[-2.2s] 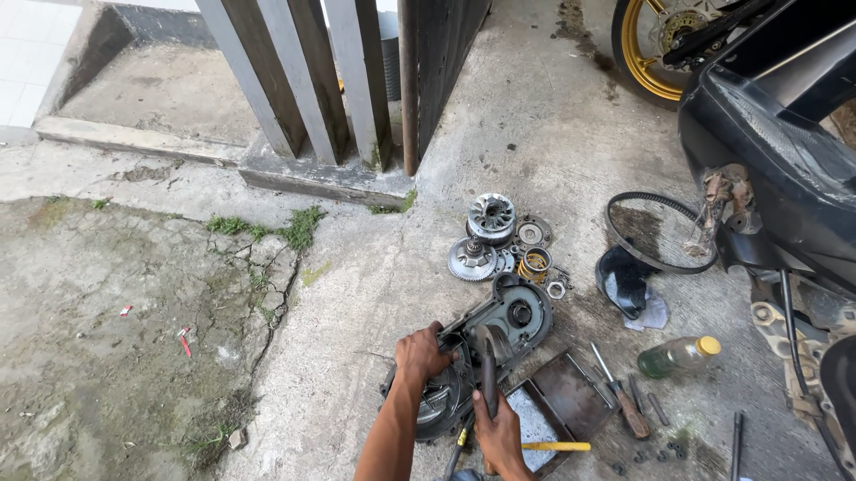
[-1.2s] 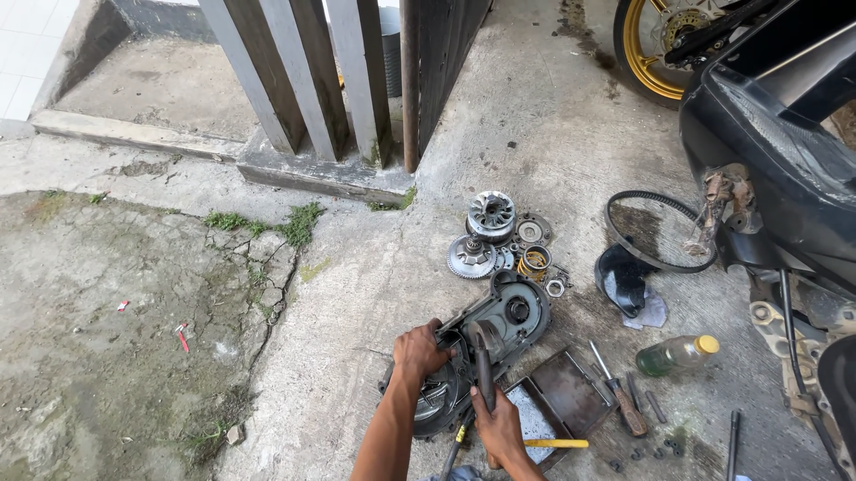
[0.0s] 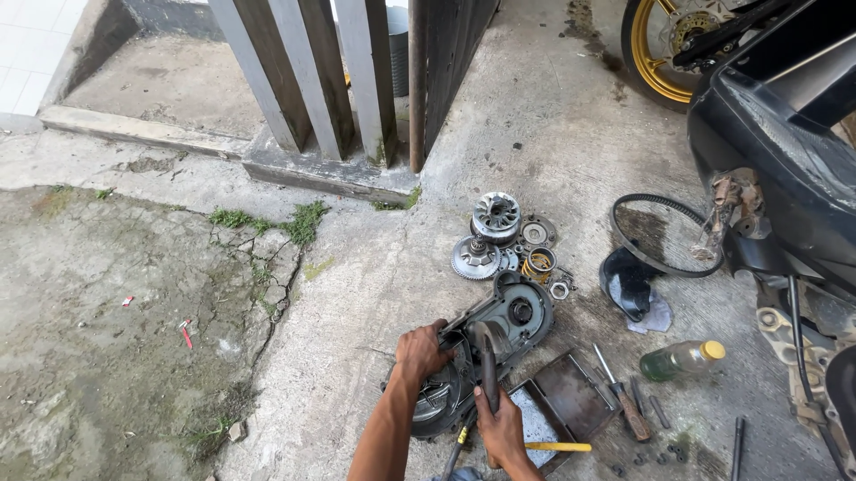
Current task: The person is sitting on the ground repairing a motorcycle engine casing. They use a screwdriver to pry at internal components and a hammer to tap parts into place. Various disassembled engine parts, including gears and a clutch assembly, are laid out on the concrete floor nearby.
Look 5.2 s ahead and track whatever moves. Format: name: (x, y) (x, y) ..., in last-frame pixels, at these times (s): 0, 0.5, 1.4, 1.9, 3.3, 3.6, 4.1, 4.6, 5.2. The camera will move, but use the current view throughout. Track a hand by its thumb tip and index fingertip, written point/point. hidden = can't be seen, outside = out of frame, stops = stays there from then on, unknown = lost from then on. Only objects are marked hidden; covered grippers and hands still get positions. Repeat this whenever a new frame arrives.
claw hammer: (488, 370) (495, 368) (531, 348) (525, 337) (524, 337) (519, 338) (526, 336) (520, 338) (527, 338)
right hand: (476, 395)/(476, 402) (479, 392)/(479, 404) (516, 361)/(517, 353) (510, 354)/(514, 349) (510, 352)/(511, 348) (509, 354)/(511, 350) (511, 353)/(515, 345) (507, 355)/(510, 351) (512, 354)/(516, 344)

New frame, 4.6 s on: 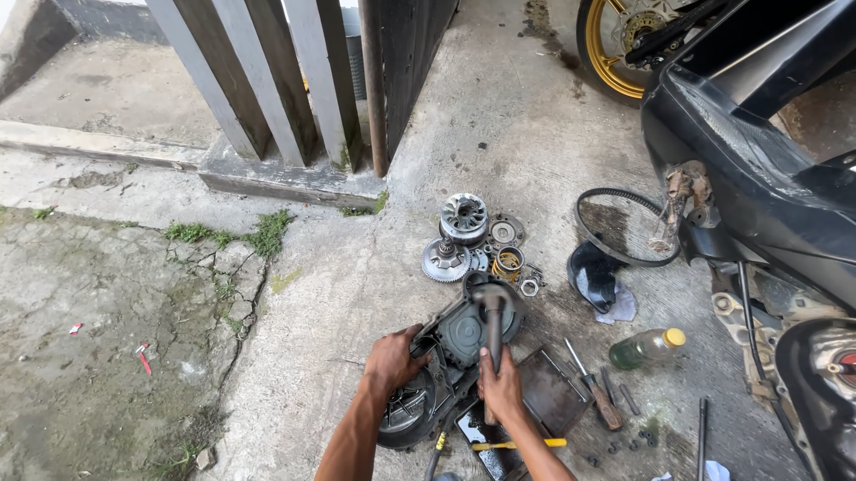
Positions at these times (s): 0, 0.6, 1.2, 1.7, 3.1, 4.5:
claw hammer: (494, 337) (500, 337) (490, 337) (493, 335) (532, 342) (505, 364)
right hand: (481, 354)/(484, 351) (486, 353)/(489, 343) (478, 355)/(483, 347) (482, 350)/(488, 341) (520, 347)/(518, 344) (493, 376)/(494, 370)

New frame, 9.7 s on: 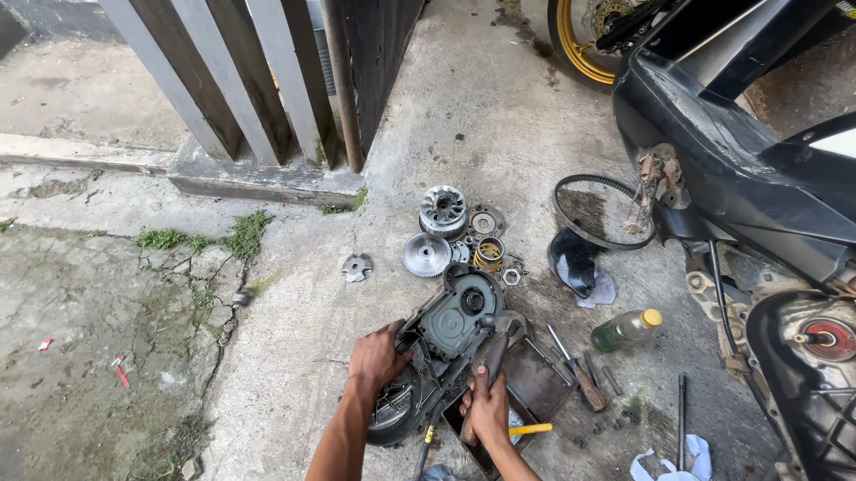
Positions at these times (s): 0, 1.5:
claw hammer: (492, 359) (516, 339)
right hand: (478, 371)/(477, 366) (506, 350)/(506, 352)

